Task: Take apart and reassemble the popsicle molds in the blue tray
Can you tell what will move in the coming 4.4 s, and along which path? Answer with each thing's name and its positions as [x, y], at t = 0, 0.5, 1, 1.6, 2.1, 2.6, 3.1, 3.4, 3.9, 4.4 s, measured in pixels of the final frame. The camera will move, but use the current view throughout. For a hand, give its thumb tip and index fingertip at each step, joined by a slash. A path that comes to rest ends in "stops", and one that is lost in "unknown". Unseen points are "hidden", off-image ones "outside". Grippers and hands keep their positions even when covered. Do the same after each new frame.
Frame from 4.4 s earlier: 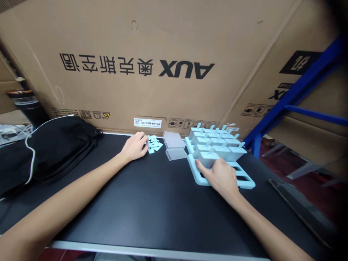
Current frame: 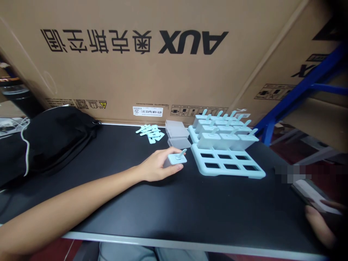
translucent popsicle mold cup: [170, 160] [170, 168] [152, 138] [155, 145] [154, 145] [149, 129] [159, 134] [179, 140] [184, 143] [183, 142]
blue popsicle stick lid: [177, 158] [179, 166] [155, 131] [156, 131] [156, 130] [139, 141] [122, 153] [125, 148] [141, 138] hidden
left hand: [182, 167]/[183, 157] [184, 176]/[189, 161] [162, 134]/[159, 128] [162, 131]/[159, 136] [160, 131]/[162, 138] [143, 121]/[147, 122] [144, 146]/[146, 131] [126, 152]/[126, 149] [148, 133]/[149, 131] [148, 143]/[149, 142]

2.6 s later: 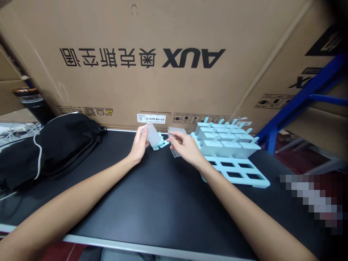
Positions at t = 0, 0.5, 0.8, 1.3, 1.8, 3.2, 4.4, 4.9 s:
translucent popsicle mold cup: [153, 136] [163, 141] [182, 148] [187, 151] [185, 149] [184, 147] stops
blue popsicle stick lid: [144, 148] [127, 159] [130, 154] [145, 145] hidden hidden hidden hidden
left hand: [147, 129]/[150, 129] [147, 152]/[150, 137] [131, 158]/[131, 154] [152, 140]/[152, 138] [152, 149]/[152, 148] [180, 155]/[176, 154] [177, 159]/[180, 152] [176, 161]/[176, 159]
right hand: [169, 138]/[167, 132] [167, 143]/[170, 142] [183, 148]/[181, 137] [192, 147]/[187, 141] [190, 149]/[192, 148] [186, 155]/[188, 145] [268, 139]/[294, 129] unknown

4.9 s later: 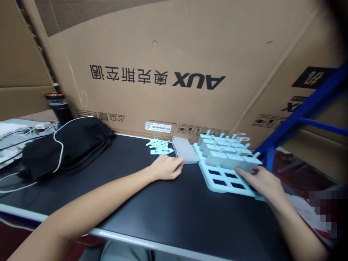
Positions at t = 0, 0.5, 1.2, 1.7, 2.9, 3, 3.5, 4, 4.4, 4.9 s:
translucent popsicle mold cup: hidden hidden [173, 136] [172, 134] [134, 140] [133, 138] stops
translucent popsicle mold cup: [231, 164] [231, 164] [231, 164] [231, 164] [231, 164] [231, 162] [231, 161] [205, 144] [185, 131] [167, 132]
blue popsicle stick lid: [234, 157] [234, 157] [234, 157] [234, 157] [234, 157] [234, 156] [234, 156] [201, 139] [177, 127] [160, 133]
left hand: [180, 167]/[180, 166] [169, 164]/[169, 164] [155, 145]/[152, 138] [157, 150]/[154, 137] [133, 145]/[136, 138] [130, 142]/[135, 138] [128, 140]/[134, 136] [132, 141]/[136, 136] [135, 142]/[133, 136] [135, 141]/[132, 134]

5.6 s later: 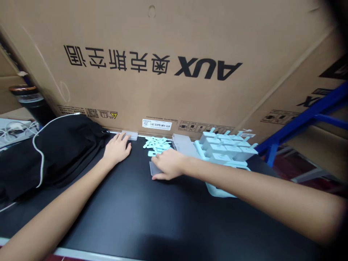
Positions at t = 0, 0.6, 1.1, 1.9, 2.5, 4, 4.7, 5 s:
translucent popsicle mold cup: [157, 169] [163, 191] [166, 203] [176, 199] [173, 200] [130, 142] stops
left hand: [131, 143]/[130, 136] [168, 154]/[169, 143] [172, 152]/[170, 148] [168, 146]/[170, 144] [151, 148]/[153, 142] [129, 140]/[129, 136] [128, 140]/[132, 137] [127, 141]/[132, 137]
right hand: [153, 175]/[157, 161] [157, 202]/[165, 186] [160, 219]/[163, 198] [174, 210]/[169, 189] [168, 214]/[168, 195] unknown

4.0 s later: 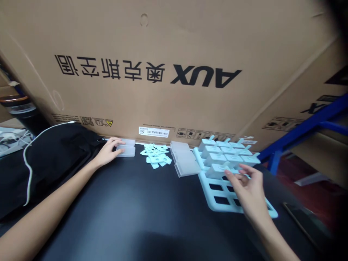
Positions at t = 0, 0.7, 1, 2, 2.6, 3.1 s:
translucent popsicle mold cup: [217, 174] [219, 174] [218, 174] [228, 173] [168, 146] [165, 142]
blue popsicle stick lid: [221, 167] [221, 168] [221, 168] [232, 167] [161, 145] [158, 141]

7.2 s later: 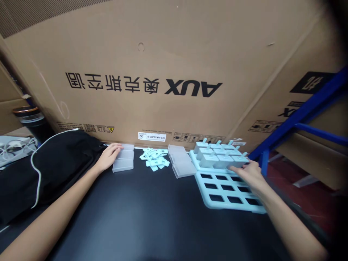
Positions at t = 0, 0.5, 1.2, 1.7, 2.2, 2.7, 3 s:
translucent popsicle mold cup: [239, 165] [216, 158] [179, 146] [161, 148] [147, 150] [137, 148] [139, 146]
blue popsicle stick lid: [241, 159] [214, 152] [172, 140] [155, 147] hidden hidden hidden

